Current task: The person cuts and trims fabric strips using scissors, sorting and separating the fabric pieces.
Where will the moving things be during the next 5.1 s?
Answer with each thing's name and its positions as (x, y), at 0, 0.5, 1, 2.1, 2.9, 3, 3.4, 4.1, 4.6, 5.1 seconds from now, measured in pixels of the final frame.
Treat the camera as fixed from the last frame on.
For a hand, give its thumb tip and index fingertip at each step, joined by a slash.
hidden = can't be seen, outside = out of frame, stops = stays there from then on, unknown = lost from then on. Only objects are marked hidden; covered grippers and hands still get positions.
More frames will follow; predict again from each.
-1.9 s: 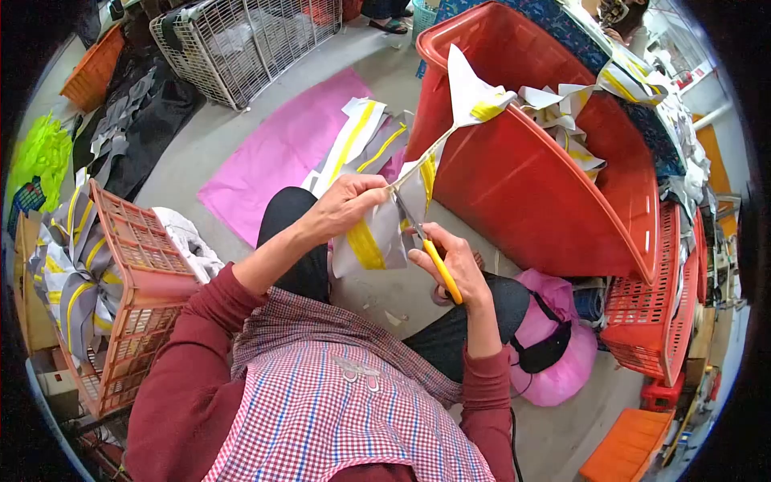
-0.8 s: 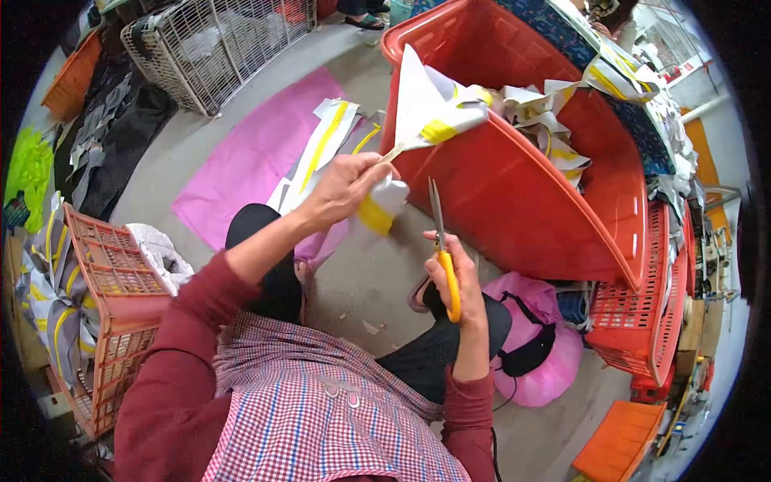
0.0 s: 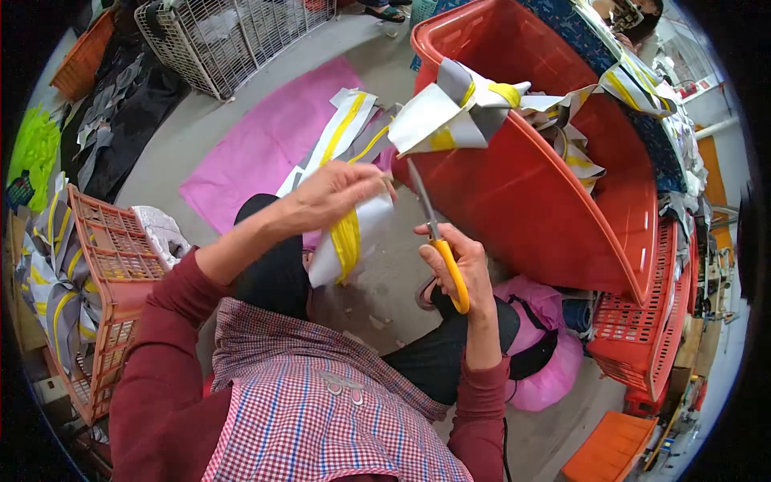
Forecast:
yellow-handled scissors: (437, 241) (431, 239) (426, 237) (414, 235) (446, 242) (450, 260) (464, 296) (446, 305) (449, 278) (446, 277)
white and grey yellow-striped fabric strip: (349, 239) (349, 149) (350, 118) (324, 144) (359, 143) stops
grey yellow-striped fabric strip with white end: (443, 120) (443, 120) (443, 120) (443, 120) (443, 120) (468, 124) (468, 139) (392, 238) (378, 224) (399, 229)
chain of linked fabric strips: (557, 120) (557, 120) (557, 120) (557, 120) (557, 120) (557, 120) (557, 119) (517, 105) (514, 119) (511, 125)

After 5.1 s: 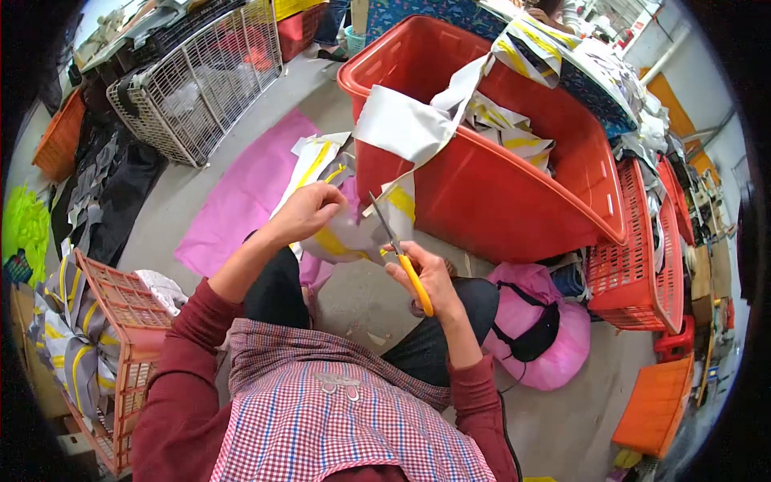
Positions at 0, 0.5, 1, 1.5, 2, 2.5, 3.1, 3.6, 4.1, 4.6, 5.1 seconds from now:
yellow-handled scissors: (401, 255) (439, 276) (455, 241) (435, 209) (433, 206) (412, 258) (410, 259) (431, 269) (464, 264) (467, 255) (473, 261)
grey yellow-striped fabric strip with white end: (361, 235) (413, 192) (387, 212) (372, 221) (374, 217) (325, 181) (276, 145) (274, 189) stops
chain of linked fabric strips: (428, 120) (428, 120) (424, 124) (416, 118) (489, 117) (489, 117) (489, 117) (489, 117) (464, 157) (475, 133) (501, 158)
left hand: (342, 205)/(345, 201) (416, 170)/(413, 163) (411, 173)/(408, 177) (403, 158)/(401, 172) (398, 164)/(398, 179) (329, 66)/(331, 74) (261, 146)/(263, 151) (437, 62)/(438, 63) (428, 125)/(429, 124) (484, 86)/(479, 84) (525, 120)/(525, 120)
right hand: (384, 271)/(392, 253) (416, 287)/(429, 262) (437, 248)/(446, 230) (421, 218)/(429, 204) (418, 216)/(420, 211) (396, 270)/(402, 250) (395, 268)/(407, 251) (415, 276)/(424, 260) (454, 266)/(459, 257) (459, 260)/(465, 248) (465, 265)/(471, 251)

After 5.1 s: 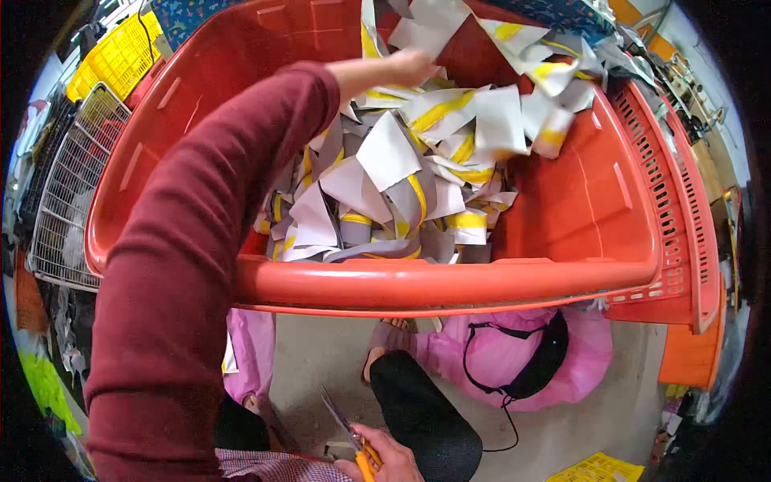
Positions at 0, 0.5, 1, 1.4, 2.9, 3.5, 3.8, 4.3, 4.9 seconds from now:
yellow-handled scissors: (359, 448) (367, 449) (370, 435) (365, 440) outside outside outside outside outside
chain of linked fabric strips: (416, 151) (409, 165) (402, 171) (398, 170) outside (165, 392) (183, 357) (204, 336) (214, 362)
left hand: (430, 76)/(431, 74) (400, 149)/(393, 147) (410, 144)/(398, 145) (365, 139)/(387, 133) outside (133, 411)/(145, 418) (174, 405)/(183, 410) (164, 325)/(144, 292) (214, 432)/(224, 417)
right hand: (342, 465)/(355, 427) (347, 462)/(362, 429) (349, 449)/(366, 416) (348, 451)/(361, 422) outside outside outside outside outside

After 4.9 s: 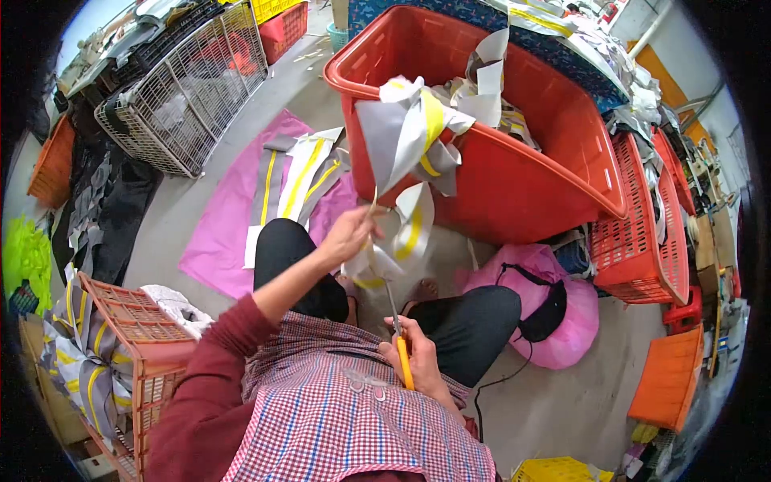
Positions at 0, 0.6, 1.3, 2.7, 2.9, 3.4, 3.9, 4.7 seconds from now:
yellow-handled scissors: (399, 335) (417, 305) (420, 319) (420, 339) (442, 344) (448, 352) (502, 309) (482, 303)
chain of linked fabric strips: (407, 169) (419, 193) (420, 167) (420, 201) (414, 200) (417, 195) (405, 238) (415, 266)
left hand: (372, 221)/(385, 212) (389, 348)/(393, 340) (420, 169)/(414, 168) (405, 202)/(406, 195) (382, 229)/(391, 220) (379, 224)/(386, 216) (387, 209)/(372, 205) (137, 470)/(153, 451)
right hand: (377, 346)/(392, 319) (395, 305)/(412, 284) (396, 325)/(414, 299) (397, 333)/(413, 314) (412, 342)/(428, 322) (413, 354)/(425, 333) (472, 309)/(492, 289) (449, 313)/(464, 293)

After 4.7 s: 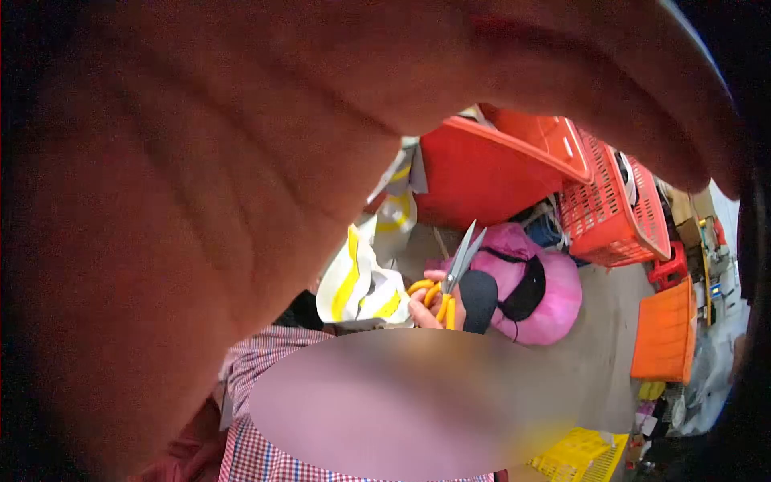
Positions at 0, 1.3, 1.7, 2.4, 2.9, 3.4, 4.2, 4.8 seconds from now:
yellow-handled scissors: (447, 287) (445, 251) (411, 286) (384, 298) (375, 287) (374, 283) (395, 282) (360, 312)
chain of linked fabric strips: (373, 259) (336, 247) (330, 232) (346, 214) (335, 213) (337, 206) (307, 253) (316, 258)
left hand: outside/(128, 464) (299, 277)/(294, 267) (289, 264)/(282, 263) (317, 227)/(323, 228) (310, 247)/(317, 256) (308, 252)/(319, 258) (132, 266)/(139, 254) (222, 318)/(220, 302)
right hand: (414, 301)/(427, 278) (417, 276)/(419, 234) (379, 318)/(381, 278) (361, 314)/(370, 278) (363, 306)/(364, 268) (362, 301)/(366, 270) (372, 302)/(380, 266) (341, 326)/(342, 302)

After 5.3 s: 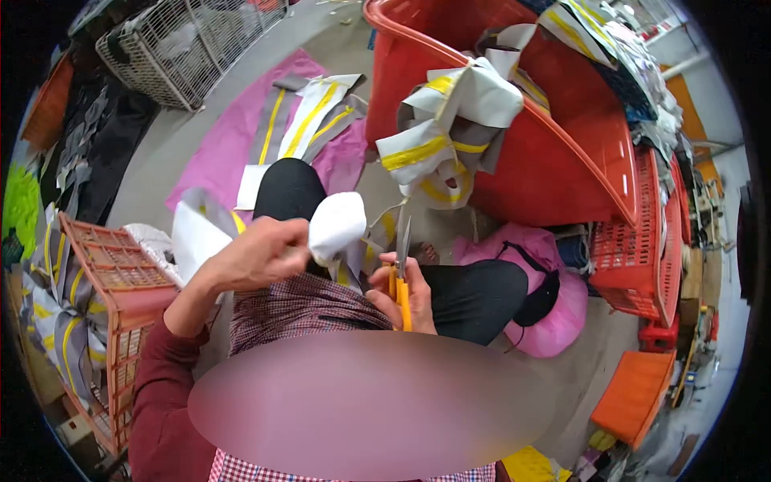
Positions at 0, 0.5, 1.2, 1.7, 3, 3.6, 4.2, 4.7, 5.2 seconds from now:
yellow-handled scissors: (400, 275) (410, 283) (457, 265) (465, 264) (479, 220) (402, 236) (351, 271) (361, 278) (387, 251)
chain of linked fabric strips: (379, 205) (432, 217) (412, 251) (404, 255) (413, 213) (333, 234) (329, 239) (335, 245) (306, 233)
left hand: (304, 256)/(298, 252) (380, 291)/(374, 286) (313, 248)/(302, 242) (317, 230)/(320, 225) (328, 228)/(328, 235) (295, 215)/(301, 218) (302, 221)/(304, 226) (326, 241)/(322, 243) (192, 238)/(189, 240)
right hand: (365, 295)/(382, 258) (381, 281)/(415, 246) (434, 273)/(444, 249) (445, 266)/(453, 246) (454, 217)/(471, 202) (385, 230)/(377, 211) (340, 287)/(339, 275) (354, 301)/(349, 281) (361, 261)/(379, 227)

